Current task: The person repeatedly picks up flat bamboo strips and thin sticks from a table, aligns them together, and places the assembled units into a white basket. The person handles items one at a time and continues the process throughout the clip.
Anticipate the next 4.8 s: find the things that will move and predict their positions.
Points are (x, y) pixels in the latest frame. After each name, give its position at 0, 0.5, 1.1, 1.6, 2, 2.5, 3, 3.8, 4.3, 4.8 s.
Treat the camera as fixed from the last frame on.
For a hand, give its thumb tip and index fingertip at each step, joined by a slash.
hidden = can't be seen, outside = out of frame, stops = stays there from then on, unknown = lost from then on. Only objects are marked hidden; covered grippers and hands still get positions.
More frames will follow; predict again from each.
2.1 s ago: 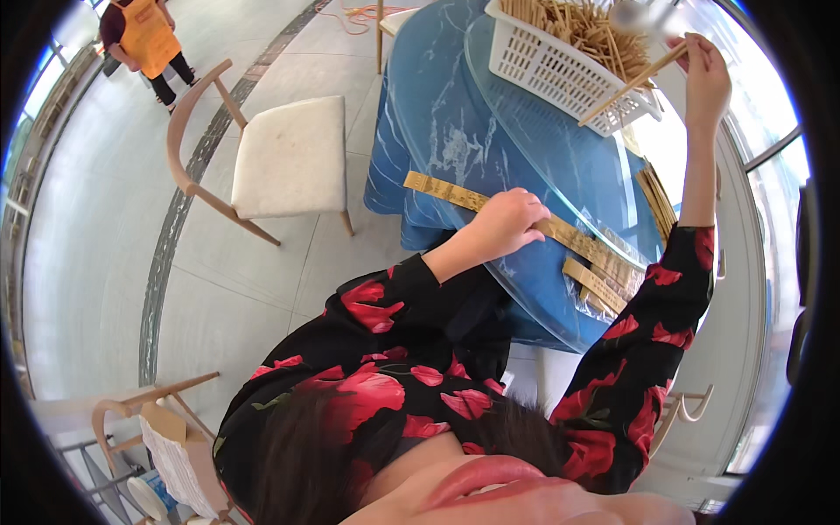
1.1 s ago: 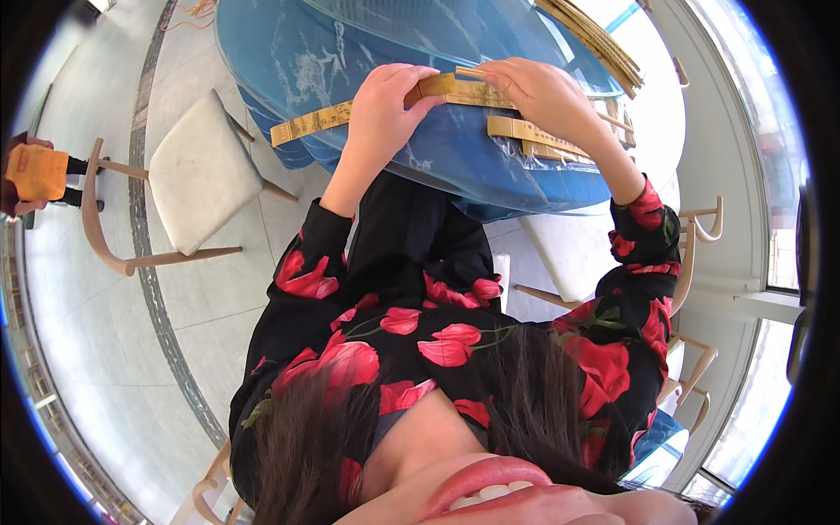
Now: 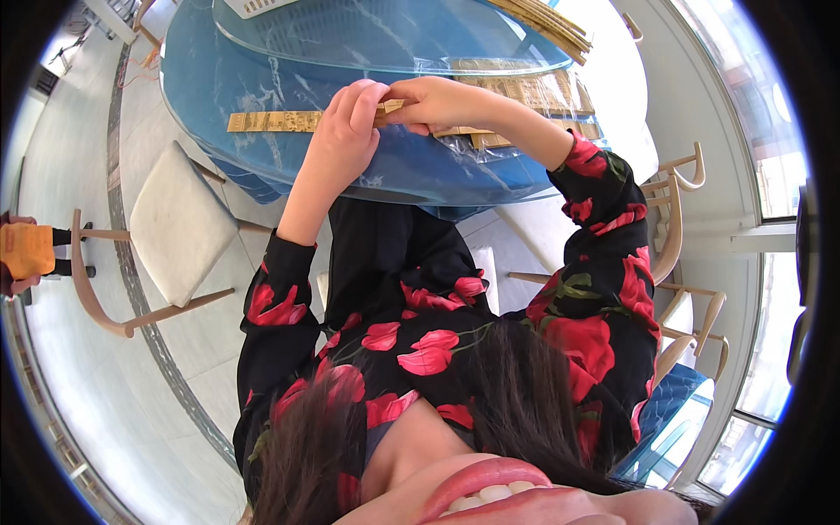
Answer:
gold paper chopstick sleeve: (310, 121) (313, 81) (265, 55) (251, 49) (276, 36) (272, 43) (317, 44) (327, 93) (337, 122) (339, 107)
pair of wooden chopsticks: (459, 127) (432, 166) (377, 147) (346, 133) (352, 126) (346, 131) (376, 144) (378, 177) hidden hidden
left hand: (370, 119)/(384, 86) (283, 78)/(333, 57) (285, 48)/(299, 53) (267, 54)/(291, 55) (293, 77)/(297, 61) (289, 80)/(297, 76) (354, 131)/(353, 133) (358, 165)/(359, 171) (387, 190)/(387, 195) (388, 200)/(395, 204)
right hand: (383, 118)/(379, 115) (374, 108)/(362, 119) (393, 143)/(371, 167) (407, 189)/(412, 215) (402, 185)/(402, 212) (397, 194)/(397, 220) (392, 170)/(386, 199) (384, 196)/(377, 201) (391, 176)/(377, 182) (411, 168)/(389, 183)

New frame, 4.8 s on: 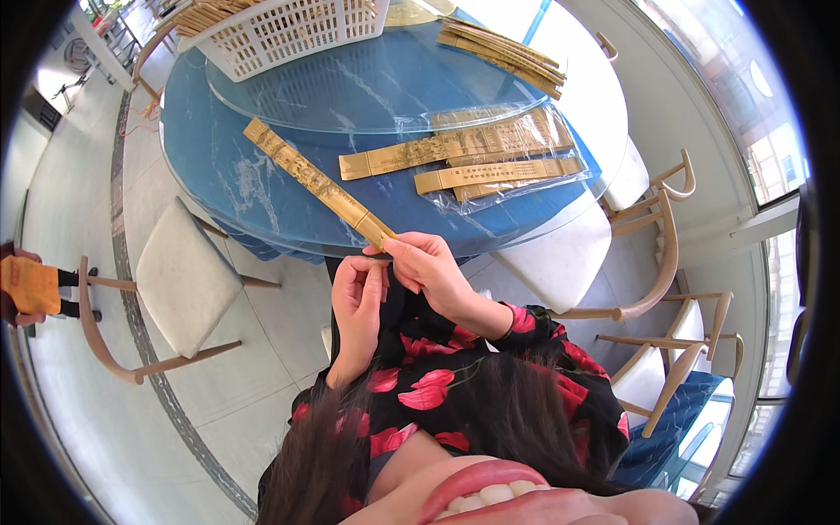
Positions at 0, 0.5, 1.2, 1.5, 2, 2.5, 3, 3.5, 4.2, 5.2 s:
gold paper chopstick sleeve: (319, 184) (507, 28) hidden hidden hidden hidden hidden hidden hidden hidden
gold paper chopstick sleeve: (433, 148) (433, 148) (433, 148) (433, 148) (395, 160) (330, 249) (316, 125) (305, 152) (301, 161) (311, 146)
left hand: (371, 267)/(378, 270) (371, 279)/(377, 278) (379, 278)/(384, 278) (376, 273)/(382, 271) (395, 180)/(394, 163) (357, 186)/(363, 202) (310, 149)/(300, 105) (376, 148)/(385, 119) (361, 147)/(370, 131) (370, 146)/(376, 128)
right hand: (388, 237)/(370, 252) (568, 57)/(558, 68) (484, 123)/(482, 117) (468, 148)/(455, 134) (452, 172)/(451, 163) (386, 180)/(391, 157) (392, 106)/(384, 110) (395, 127)/(390, 133) (386, 141)/(383, 148) (388, 146)/(386, 155)

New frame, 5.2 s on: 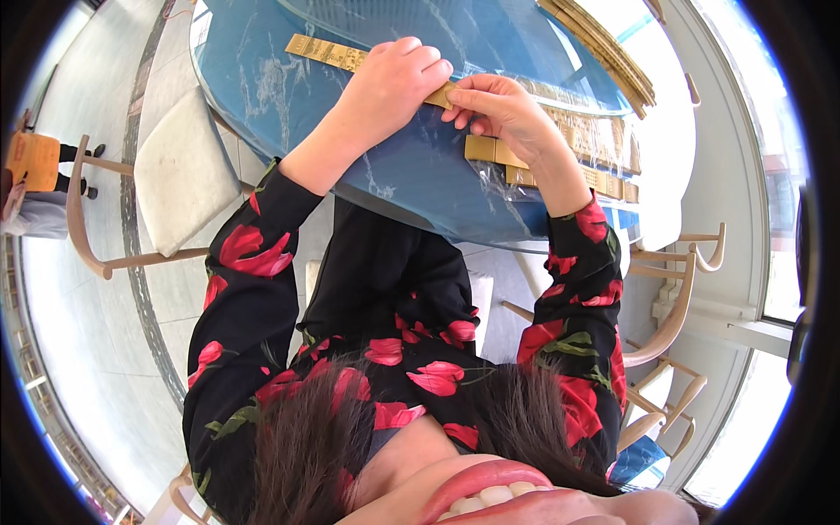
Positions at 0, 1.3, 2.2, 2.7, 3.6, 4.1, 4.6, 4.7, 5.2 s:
gold paper chopstick sleeve: (361, 62) (355, 71) (354, 80) (360, 80) (353, 79) (340, 80) (344, 79) (344, 80) (334, 51)
pair of wooden chopsticks: hidden hidden hidden hidden outside (566, 50) (554, 87) (550, 88) (530, 110)
left hand: (429, 83)/(443, 67) (447, 102)/(455, 76) (447, 102)/(440, 89) (453, 102)/(444, 91) (448, 94)/(450, 75) (442, 85)/(446, 64) (442, 88)/(452, 66) (441, 88)/(452, 67) (434, 71)/(424, 40)
right hand: (451, 90)/(443, 100) (460, 88)/(456, 94) outside unknown

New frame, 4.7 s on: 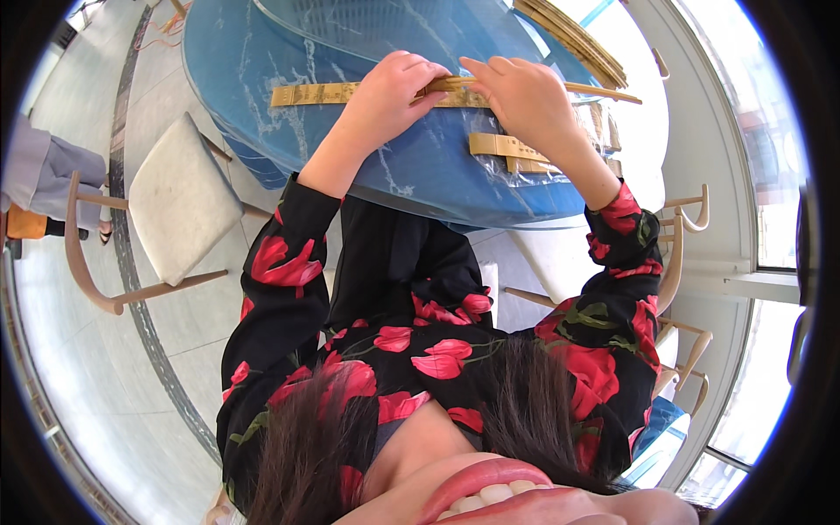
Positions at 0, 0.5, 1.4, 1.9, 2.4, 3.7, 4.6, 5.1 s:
gold paper chopstick sleeve: (348, 93) (340, 66) (402, 7) outside outside (449, 45) (570, 30) hidden
pair of wooden chopsticks: (535, 85) (520, 107) (425, 44) (437, 67) (440, 84) hidden hidden hidden
left hand: (438, 94)/(447, 74) (433, 79)/(425, 52) outside outside (434, 18)/(428, 11) (406, 146)/(407, 139) (411, 154)/(409, 150) (416, 157)/(419, 149)
right hand: (472, 86)/(470, 64) (452, 82)/(444, 65) (416, 6)/(400, 0) (436, 12)/(423, 7) (478, 19)/(476, 3) (436, 142)/(446, 144) (584, 57)/(585, 37) (570, 50)/(572, 28)

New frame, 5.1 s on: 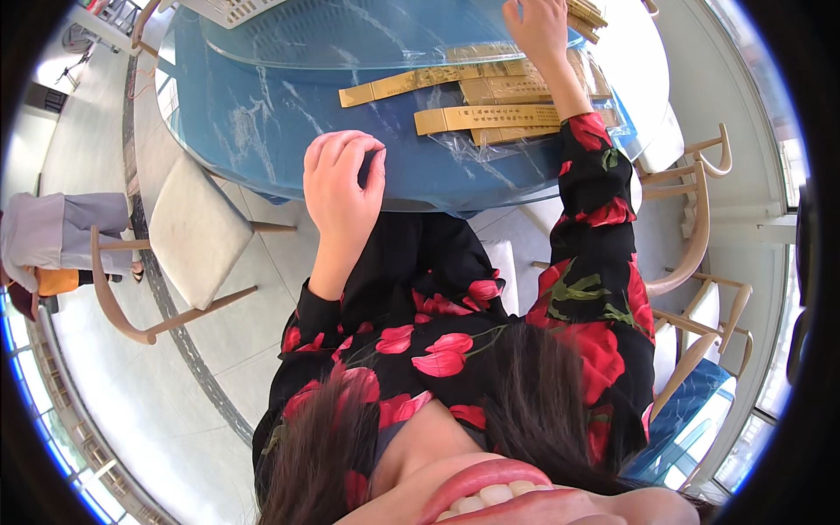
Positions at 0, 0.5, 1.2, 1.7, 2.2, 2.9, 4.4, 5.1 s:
gold paper chopstick sleeve: (430, 76) (444, 75) outside outside outside (315, 32) (365, 3) (344, 35)
left hand: (381, 152)/(380, 144) (383, 100)/(379, 81) outside (379, 13)/(387, 14) (386, 16)/(386, 9) (406, 17)/(410, 8) (403, 24)/(391, 30) (423, 50)/(430, 28)
right hand: (533, 0)/outside outside outside/(408, 4) (428, 35)/(421, 39) (433, 29)/(430, 28) (439, 22)/(433, 16) (439, 29)/(437, 34) (439, 40)/(435, 39)

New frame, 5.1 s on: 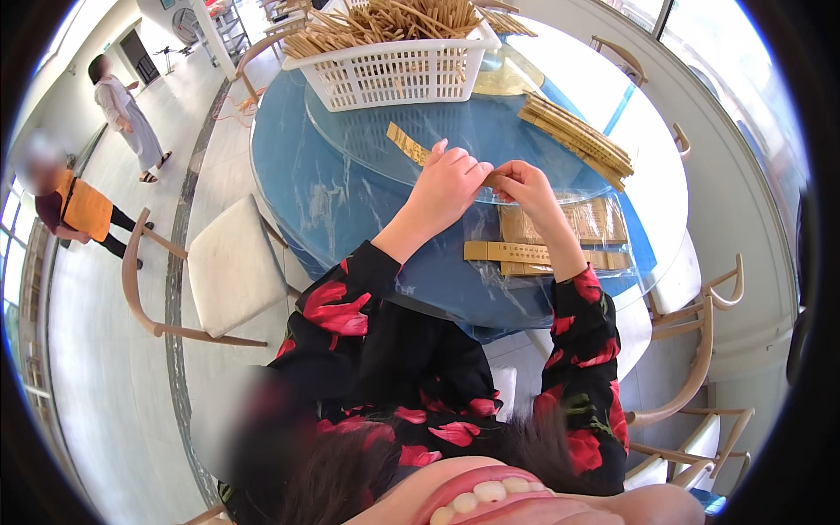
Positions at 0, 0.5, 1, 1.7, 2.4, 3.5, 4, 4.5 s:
gold paper chopstick sleeve: (423, 155) (420, 158) (419, 163) (410, 176) (425, 176) (426, 178) (414, 177) (378, 170)
pair of wooden chopsticks: hidden hidden hidden hidden hidden (471, 79) (519, 78) (538, 160)
left hand: (480, 184)/(489, 167) (483, 190)/(489, 172) (484, 188)/(487, 178) (496, 175)/(505, 165) (502, 178)/(506, 172) (498, 198)/(490, 184) (485, 186)/(480, 168) (456, 165)/(450, 144)
right hand: (495, 177)/(491, 176) (493, 180)/(492, 183) (498, 184)/(496, 186) (325, 28)/(323, 19) outside/(301, 0) (483, 13)/(478, 7) (515, 49)/(500, 37) (488, 159)/(488, 143)

